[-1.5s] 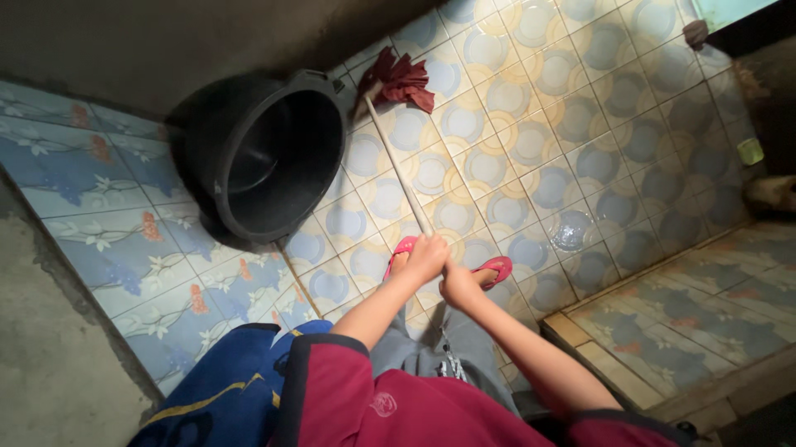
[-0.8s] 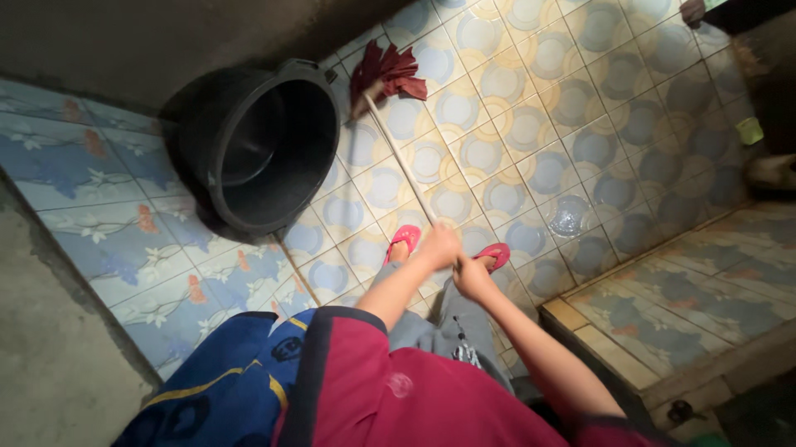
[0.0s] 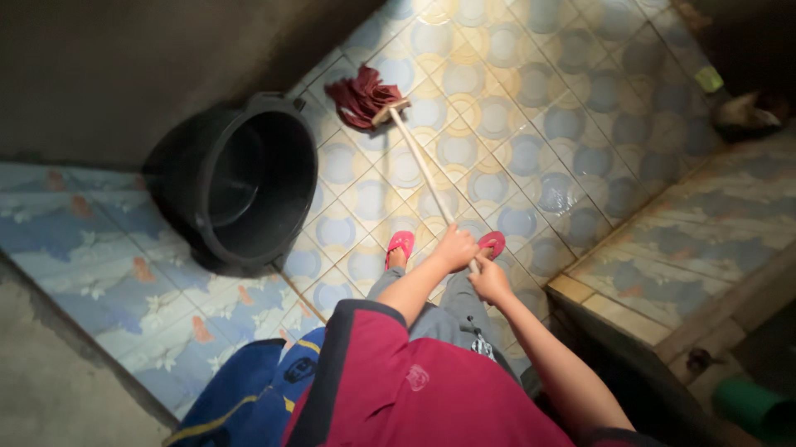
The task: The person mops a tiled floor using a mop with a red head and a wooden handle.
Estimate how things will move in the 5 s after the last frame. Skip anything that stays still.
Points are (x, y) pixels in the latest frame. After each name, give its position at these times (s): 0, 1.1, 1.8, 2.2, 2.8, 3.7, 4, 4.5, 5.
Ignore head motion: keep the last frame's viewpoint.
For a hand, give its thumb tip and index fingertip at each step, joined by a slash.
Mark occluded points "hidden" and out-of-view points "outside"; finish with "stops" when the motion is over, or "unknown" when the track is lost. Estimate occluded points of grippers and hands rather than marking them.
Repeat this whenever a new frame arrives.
red mop with wooden handle: (413, 149) (336, 157) (488, 158) (415, 143) (326, 144) (498, 153) (467, 133) (436, 64) (423, 21)
left hand: (474, 252)/(470, 254) (403, 242)/(403, 238) (491, 271)/(486, 271) (445, 255)/(443, 254) (388, 231)/(390, 231) (487, 260)/(484, 260) (475, 237)/(473, 238) (440, 168)/(439, 171) (426, 124)/(427, 125)
right hand: (469, 272)/(470, 257) (404, 260)/(405, 241) (475, 289)/(477, 279) (433, 273)/(435, 267) (386, 251)/(389, 237) (473, 277)/(471, 272) (462, 252)/(460, 247) (422, 181)/(420, 180) (413, 132)/(417, 125)

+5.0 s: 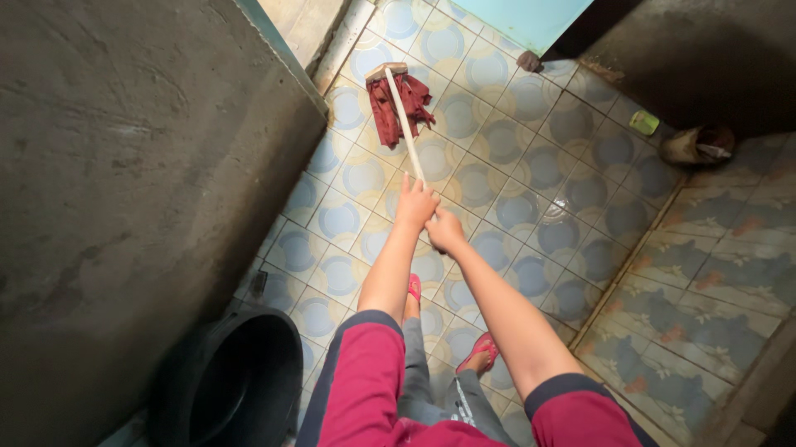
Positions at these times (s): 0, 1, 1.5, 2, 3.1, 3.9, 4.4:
red mop with wooden handle: (403, 119) (446, 222) (440, 225) (417, 167) (462, 245) (500, 213) (515, 195)
left hand: (430, 204)/(431, 204) (493, 326)/(488, 321) (496, 330)/(490, 327) (459, 250)/(455, 252) (482, 354)/(481, 349) (405, 316)/(417, 290) (397, 307)/(407, 281)
right hand: (426, 221)/(426, 212) (500, 353)/(491, 336) (499, 353)/(498, 341) (464, 281)/(462, 269) (472, 380)/(479, 363) (465, 288)/(467, 284) (482, 266)/(494, 260)

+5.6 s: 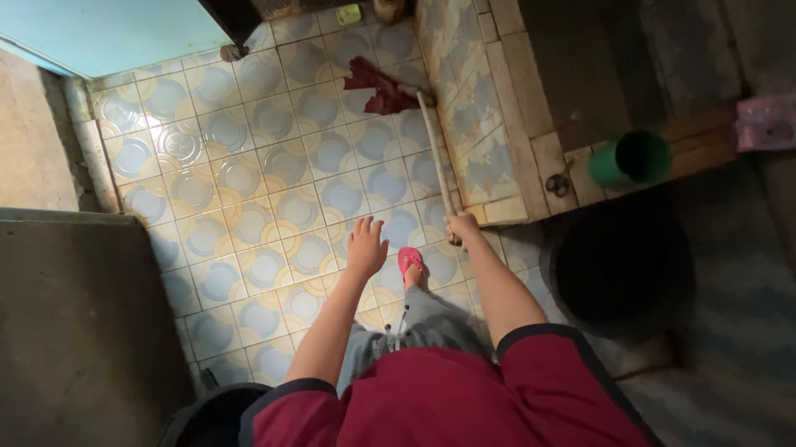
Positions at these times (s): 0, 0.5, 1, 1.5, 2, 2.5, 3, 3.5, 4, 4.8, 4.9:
red mop with wooden handle: (433, 142) (437, 96) (415, 73) (440, 72) (494, 116) (539, 160) (570, 118) (578, 117) (585, 107) (566, 123) (553, 128)
left hand: (386, 243)/(381, 222) (358, 207)/(353, 191) (353, 160)/(351, 148) (414, 142)/(412, 145) (491, 193)/(487, 205) (510, 222)/(507, 233) (535, 170)/(531, 181) (531, 179)/(530, 185) (536, 170)/(532, 181) (502, 166)/(503, 152) (495, 165)/(498, 149)
right hand: (442, 215)/(444, 218) (439, 172)/(443, 177) (411, 151)/(417, 154) (428, 164)/(430, 167) (476, 209)/(471, 219) (496, 235)/(485, 241) (529, 176)/(516, 188) (519, 185)/(516, 190) (528, 177)/(525, 178) (506, 190)/(508, 198) (486, 207)/(491, 213)

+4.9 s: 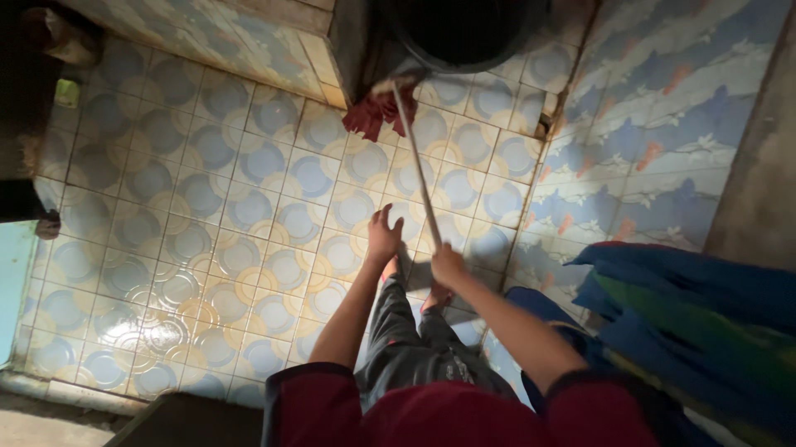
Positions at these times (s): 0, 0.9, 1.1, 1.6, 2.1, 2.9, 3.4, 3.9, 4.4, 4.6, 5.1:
red mop with wooden handle: (410, 139) (458, 128) (493, 142) (558, 168) (475, 162) (564, 189) (576, 210) (437, 206) (418, 213) (437, 222) (486, 248)
left hand: (401, 218)/(390, 203) (417, 236)/(408, 225) (431, 244)/(424, 231) (440, 256)/(435, 243) (440, 253)/(435, 239) (495, 262)/(489, 248) (495, 281)/(488, 264) (429, 292)/(421, 276) (402, 291)/(396, 275) (399, 300)/(395, 283) (376, 311)/(371, 295)
right hand: (432, 250)/(442, 247) (464, 210)/(466, 218) (493, 226)/(495, 232) (535, 241)/(534, 248) (475, 253)/(478, 248) (555, 275)/(551, 276) (557, 283)/(555, 286) (458, 292)/(459, 287) (450, 304)/(450, 295) (460, 311)/(462, 305) (482, 311)/(482, 319)

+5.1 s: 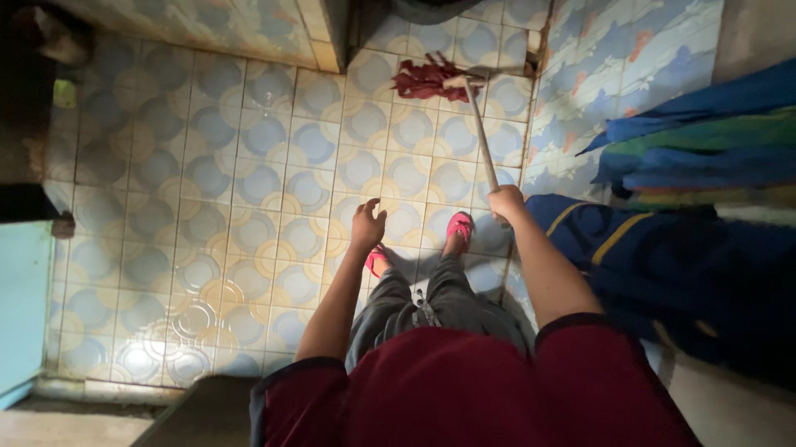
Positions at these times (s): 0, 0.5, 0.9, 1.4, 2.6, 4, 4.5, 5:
red mop with wooden handle: (480, 129) (394, 129) (343, 147) (244, 201) (223, 116) (307, 128) (256, 111) (274, 79)
left hand: (384, 211)/(377, 199) (377, 204)/(369, 192) (363, 214)/(353, 199) (333, 247)/(320, 226) (330, 136)/(328, 132) (409, 153)/(406, 151) (352, 133)/(348, 131) (381, 119)/(375, 114)
right hand: (487, 194)/(488, 202) (431, 209)/(434, 206) (398, 217)/(404, 214) (333, 252)/(337, 245) (337, 152)/(326, 130) (417, 169)/(409, 153) (348, 143)/(342, 128) (384, 129)/(388, 130)

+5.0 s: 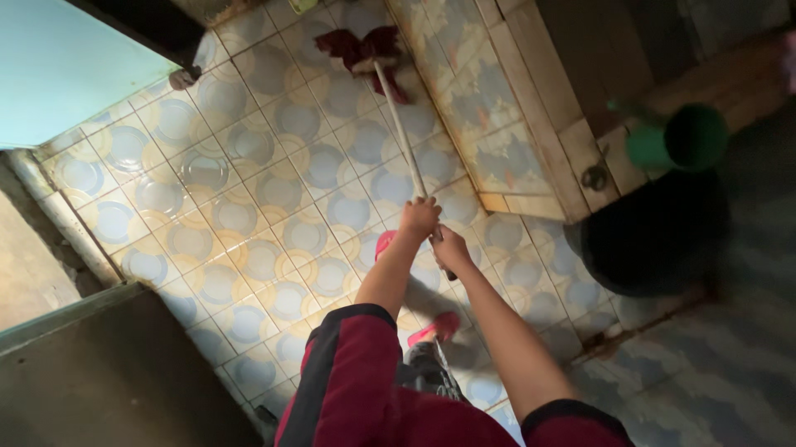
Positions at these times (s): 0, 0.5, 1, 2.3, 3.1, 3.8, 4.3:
red mop with wooden handle: (397, 122) (442, 159) (451, 183) (340, 150) (437, 205) (359, 182) (308, 176)
left hand: (436, 222)/(435, 214) (488, 263)/(486, 255) (507, 292)/(501, 284) (399, 235)/(395, 231) (492, 309)/(482, 295) (418, 271)/(413, 264) (380, 255)/(373, 250)
right hand: (432, 235)/(433, 237) (483, 278)/(488, 282) (504, 308)/(509, 312) (399, 263)/(401, 267) (489, 332)/(487, 324) (414, 301)/(412, 298) (378, 287)/(377, 282)

